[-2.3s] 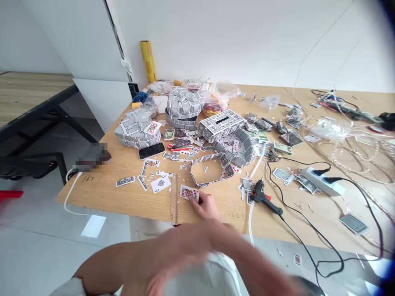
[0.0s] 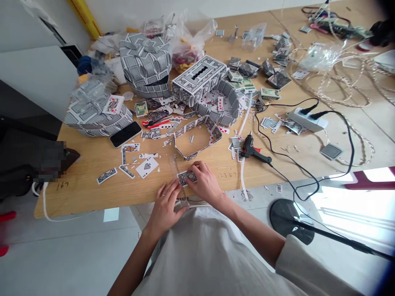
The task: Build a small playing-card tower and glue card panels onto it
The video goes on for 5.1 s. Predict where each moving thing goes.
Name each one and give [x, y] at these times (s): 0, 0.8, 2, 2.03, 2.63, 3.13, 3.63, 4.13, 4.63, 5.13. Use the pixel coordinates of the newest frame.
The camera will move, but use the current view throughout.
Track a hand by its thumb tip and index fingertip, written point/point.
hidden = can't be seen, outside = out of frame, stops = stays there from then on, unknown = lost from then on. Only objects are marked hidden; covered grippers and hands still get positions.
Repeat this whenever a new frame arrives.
king of hearts playing card: [187, 178] [187, 177] [188, 177] [188, 177] [188, 177] [184, 178] [179, 180] [177, 181] [180, 181] [182, 181]
left hand: [188, 204]/[183, 185] [188, 203]/[184, 184] [183, 194]/[182, 184] [183, 194]/[182, 184] [178, 189]/[183, 183] [178, 188]/[183, 183] [178, 189]/[183, 184] [178, 189]/[183, 184] [178, 189]/[181, 187] [186, 199]/[180, 179]
right hand: [186, 178]/[187, 173] [184, 178]/[187, 173] [188, 174]/[189, 170] [189, 173]/[189, 169] [185, 176]/[188, 166] [187, 164]/[182, 175] [186, 169]/[181, 177] [184, 166]/[180, 174] [182, 164]/[181, 171] [184, 190]/[178, 174]

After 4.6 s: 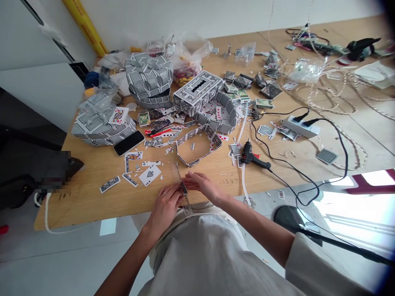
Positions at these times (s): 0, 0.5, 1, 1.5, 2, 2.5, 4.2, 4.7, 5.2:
king of hearts playing card: [183, 188] [185, 188] [174, 144] [152, 90] [160, 99] [158, 95] [158, 110] [168, 104] [165, 141]
clear plastic ruler: [182, 190] [181, 189] [172, 189] stops
left hand: [181, 196]/[184, 194] [189, 206]/[183, 186] [177, 164]/[176, 158] [153, 117]/[151, 105] [158, 118]/[153, 108] [154, 117]/[152, 111] [158, 114]/[152, 118] [173, 122]/[169, 115] [171, 147]/[163, 137]
right hand: [185, 171]/[184, 178] [187, 197]/[181, 181] [166, 154]/[174, 138] [156, 100]/[153, 100] [164, 110]/[162, 104] [160, 122]/[158, 111] unknown

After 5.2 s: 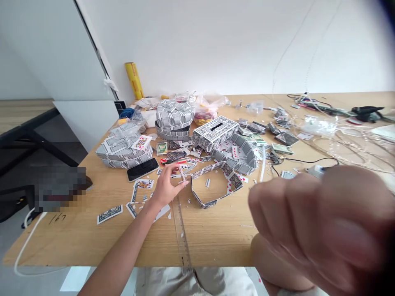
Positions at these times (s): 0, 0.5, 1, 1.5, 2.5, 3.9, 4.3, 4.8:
king of hearts playing card: [181, 172] [182, 175] [186, 182] [189, 187] [186, 184] [182, 183] stops
ring-shaped band of playing cards: [215, 184] [214, 186] [213, 176] [213, 177] [214, 174] [211, 178] stops
left hand: [186, 180]/[180, 167] [189, 184]/[181, 173] [197, 196]/[188, 179] [198, 198]/[189, 181] [198, 197]/[187, 178] [193, 188]/[192, 181] stops

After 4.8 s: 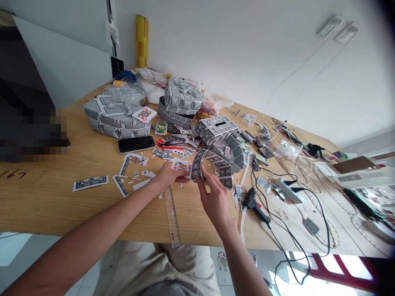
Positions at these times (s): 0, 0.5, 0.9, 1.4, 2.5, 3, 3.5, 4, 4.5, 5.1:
king of hearts playing card: [181, 167] [181, 166] [182, 167] [182, 167] [183, 176] [185, 178] [184, 183] stops
left hand: [194, 173]/[190, 169] [196, 174]/[191, 169] [196, 172]/[191, 168] [195, 170]/[191, 170] [191, 172]/[191, 169] [190, 172]/[190, 169] [193, 173]/[191, 173] stops
right hand: [200, 179]/[198, 166] [202, 178]/[201, 166] [202, 178]/[201, 166] [203, 177]/[203, 166] [206, 181]/[203, 173] [208, 183]/[207, 175] [210, 183]/[207, 173] [209, 183]/[207, 171] stops

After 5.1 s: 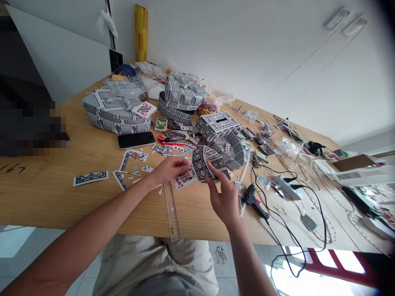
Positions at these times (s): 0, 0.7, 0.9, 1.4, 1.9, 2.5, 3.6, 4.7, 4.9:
king of hearts playing card: [185, 178] [184, 177] [184, 177] [183, 178] [183, 178] [184, 179] [202, 211] [205, 195] [204, 194]
ring-shaped band of playing cards: [210, 164] [210, 164] [209, 164] [209, 165] [210, 165] [210, 167] [215, 179] [217, 176] [216, 176]
left hand: [194, 168]/[190, 171] [195, 167]/[189, 172] [196, 172]/[191, 173] [196, 174]/[193, 178] [196, 173]/[193, 177] [192, 174]/[191, 176] [201, 209]/[205, 211] [205, 196]/[202, 194] [205, 194]/[199, 195]
right hand: [209, 178]/[207, 165] [209, 178]/[206, 165] [209, 178]/[205, 165] [207, 179]/[203, 166] [205, 179]/[201, 167] [203, 181]/[197, 170] [212, 202]/[202, 199] [209, 196]/[206, 191] [206, 199]/[205, 194]

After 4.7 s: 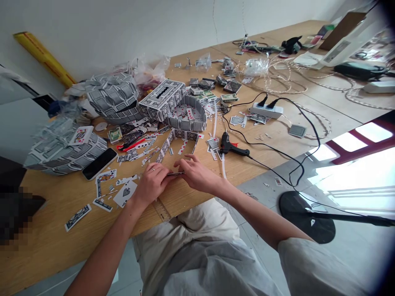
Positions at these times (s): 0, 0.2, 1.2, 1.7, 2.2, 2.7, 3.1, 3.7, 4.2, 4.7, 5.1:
right hand: [182, 172]/[174, 170] [181, 176]/[175, 173] [181, 172]/[175, 169] [181, 170]/[178, 176] [179, 171]/[177, 174] [178, 173]/[174, 172] [181, 171]/[178, 179] [181, 177]/[176, 170] [181, 179]/[175, 174] [181, 177]/[178, 177] [179, 175]/[178, 178]

